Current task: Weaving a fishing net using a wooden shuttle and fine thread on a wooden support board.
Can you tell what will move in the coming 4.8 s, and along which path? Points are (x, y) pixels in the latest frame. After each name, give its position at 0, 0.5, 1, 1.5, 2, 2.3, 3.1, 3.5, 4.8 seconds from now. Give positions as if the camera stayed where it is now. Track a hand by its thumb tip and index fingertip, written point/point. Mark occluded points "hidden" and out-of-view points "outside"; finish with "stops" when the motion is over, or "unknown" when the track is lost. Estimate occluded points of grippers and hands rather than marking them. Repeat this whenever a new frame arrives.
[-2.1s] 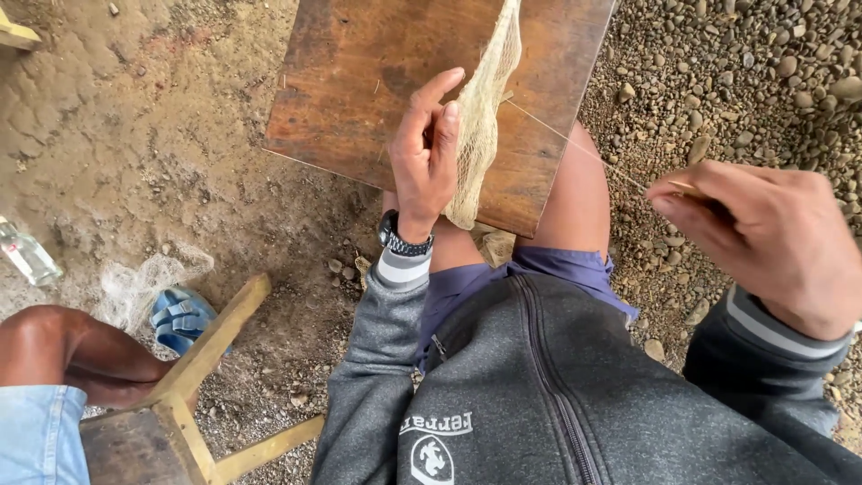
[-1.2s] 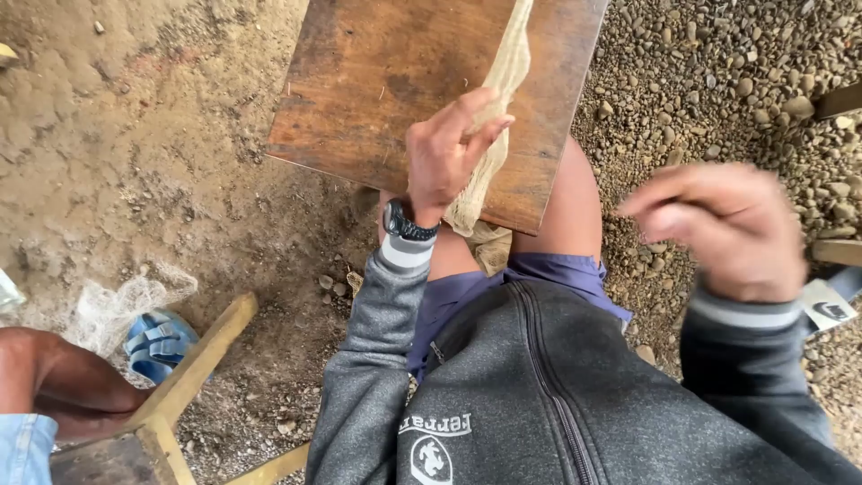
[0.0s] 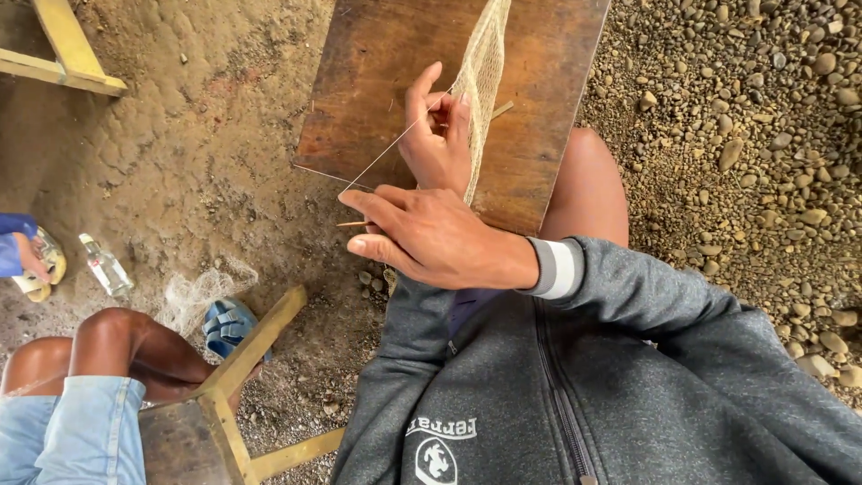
cream fishing net: (480, 89) (480, 95) (476, 90) (477, 85) (476, 84) (477, 81) (488, 52) (483, 91) (471, 103)
wooden netting shuttle: (358, 224) (374, 207) (426, 157) (470, 115) (469, 114) (466, 113) (457, 82) hidden (463, 207)
left hand: (461, 98)/(437, 71) (439, 108)/(436, 96) (413, 98)/(417, 90) (412, 99)/(419, 90) (414, 100)/(420, 90) (412, 99)/(419, 89) (441, 105)/(445, 96) (462, 111)/(458, 91) (446, 106)/(442, 97)
right hand: (357, 243)/(345, 192) (364, 229)/(362, 188) (458, 161)/(440, 150) (487, 114)/(488, 120) (485, 113)/(485, 116) (481, 114)/(480, 117) (466, 89)/(464, 84) (549, 138)/(532, 135) (454, 212)/(453, 214)

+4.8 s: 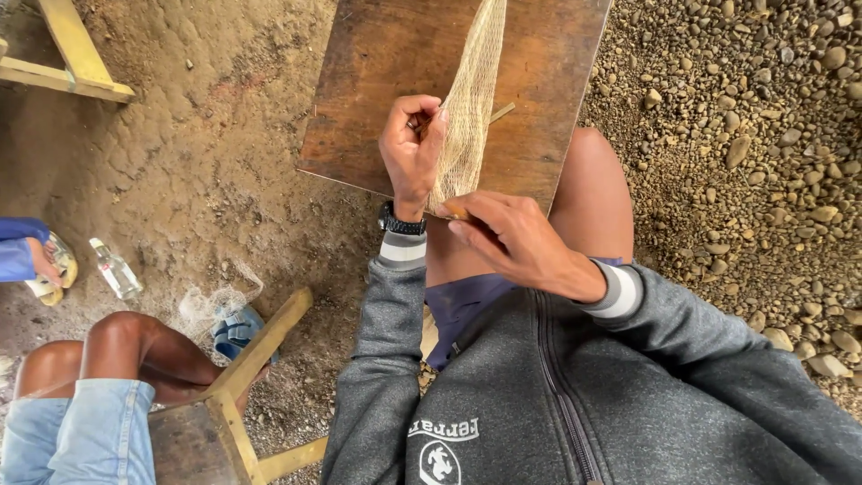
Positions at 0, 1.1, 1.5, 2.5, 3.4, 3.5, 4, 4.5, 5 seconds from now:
wooden netting shuttle: (461, 213) (506, 248) (479, 251) (377, 229) (384, 239) (384, 239) (384, 240) (384, 241) (379, 233)
left hand: (443, 111)/(439, 102) (477, 126)/(476, 114) (469, 119)/(470, 114) (455, 120)/(448, 117) stops
right hand: (452, 218)/(451, 220) (493, 260)/(508, 263) (476, 259)/(464, 245) (387, 246)/(379, 215) (398, 256)/(391, 225) (397, 256)/(392, 225) (396, 258)/(393, 226) (397, 257)/(391, 226) (382, 250)/(384, 216)

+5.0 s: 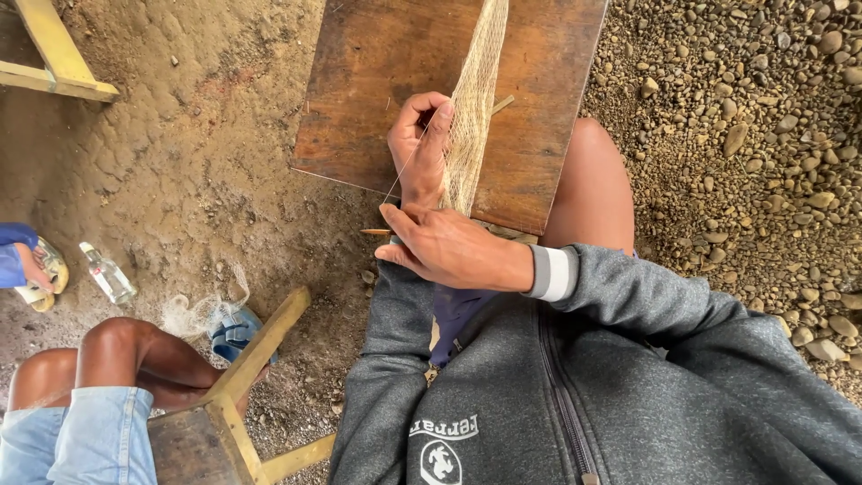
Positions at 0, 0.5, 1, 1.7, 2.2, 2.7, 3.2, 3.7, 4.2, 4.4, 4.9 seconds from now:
cream fishing net: (473, 108) (465, 107) (467, 95) (461, 140) (463, 134) (465, 108) (467, 120) (468, 121) (469, 125) (466, 131) (471, 103)
wooden netting shuttle: (380, 232) (482, 76) (475, 148) (458, 106) (500, 122) (475, 101) (446, 77) (446, 82) (453, 101) (480, 100) (486, 164)
right hand: (384, 249)/(384, 213) (504, 86)/(487, 89) (461, 135)/(466, 124) (450, 101)/(462, 109) (462, 66)/(460, 87) (426, 31)/(458, 50) (462, 48)/(448, 54) (461, 50)/(451, 57) (453, 86)/(458, 90) (484, 117)/(449, 111) (504, 138)/(506, 131)

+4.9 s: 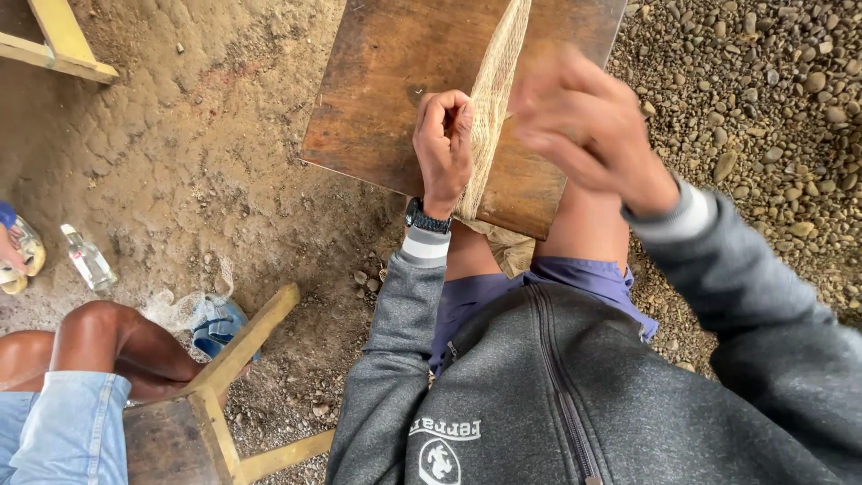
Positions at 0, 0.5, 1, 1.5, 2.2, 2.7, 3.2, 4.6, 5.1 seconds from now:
cream fishing net: (489, 105) (495, 104) (504, 96) (505, 97) (487, 105) (475, 112) (468, 112) (494, 109) (494, 103)
wooden netting shuttle: (501, 164) (503, 222) (468, 290) (475, 292) (504, 207) (571, 86) (492, 98) (546, 106) (545, 76)
left hand: (466, 108)/(470, 109) (470, 103)/(471, 108) (497, 117)/(499, 118) (492, 116)/(493, 117) (459, 104)/(461, 105) (421, 86)/(440, 75) (453, 86)/(465, 80) (452, 86)/(463, 100) (452, 89)/(461, 97)
right hand: (526, 137)/(528, 130) (532, 224)/(527, 226) (482, 281)/(489, 289) (485, 285)/(496, 286) (496, 224)/(493, 206) (568, 88)/(597, 100) (461, 124)/(474, 127) (531, 131)/(534, 133) (523, 105)/(533, 94)

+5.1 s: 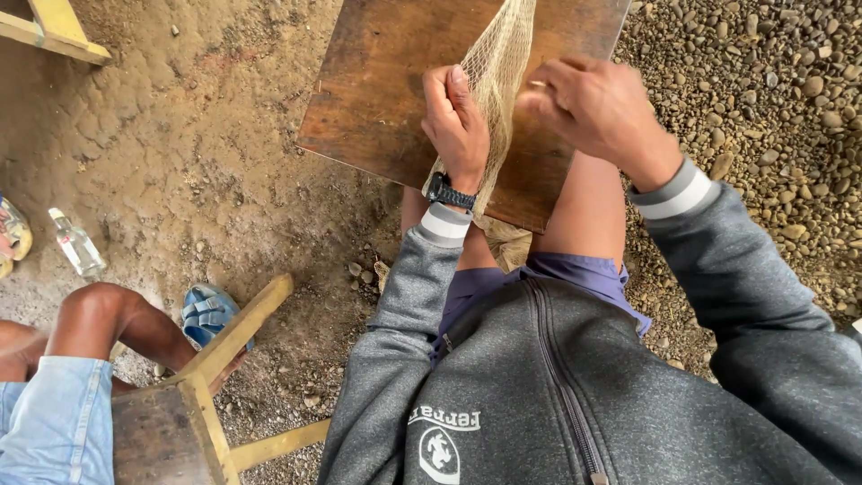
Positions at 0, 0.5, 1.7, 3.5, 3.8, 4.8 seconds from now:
cream fishing net: (497, 92) (498, 92) (489, 110) (498, 107) (492, 99) (493, 94)
wooden netting shuttle: (549, 65) (549, 24) (509, 70) hidden hidden (372, 209)
left hand: (455, 76)/(464, 84) (452, 75)/(464, 82) (448, 76)/(461, 83) (474, 93)/(467, 75) (486, 111)/(469, 105) (469, 105)/(457, 99)
right hand: (527, 94)/(537, 84) (554, 40)/(539, 20) (505, 76)/(504, 71) (665, 53)/(658, 12) (571, 226)/(588, 196) (366, 234)/(374, 187)

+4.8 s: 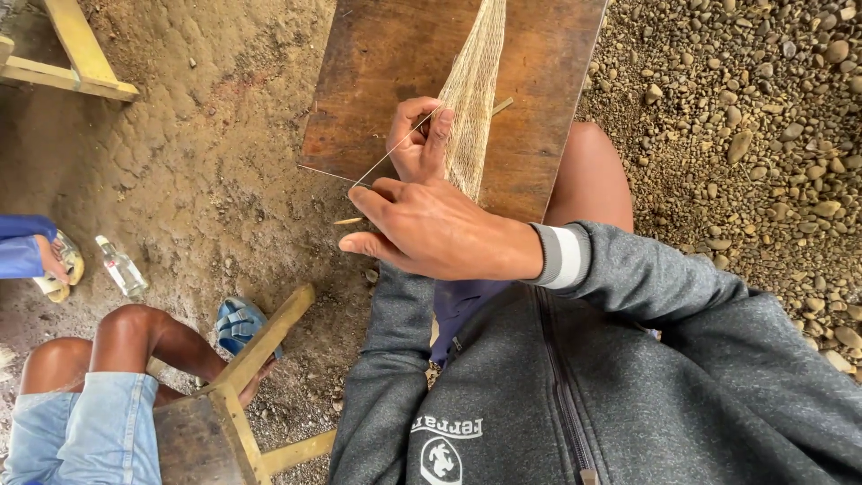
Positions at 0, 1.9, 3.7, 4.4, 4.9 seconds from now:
wooden netting shuttle: (353, 221) hidden hidden (508, 19) (496, 249)
left hand: (450, 111)/(438, 106) (438, 100)/(443, 104) (448, 110)/(450, 113) (453, 111)/(456, 113) (470, 128)/(473, 117)
right hand: (347, 245)/(355, 200) (527, 2)/(559, 26) (510, 75)/(566, 72) (514, 45)/(555, 60) (504, 242)/(493, 236)

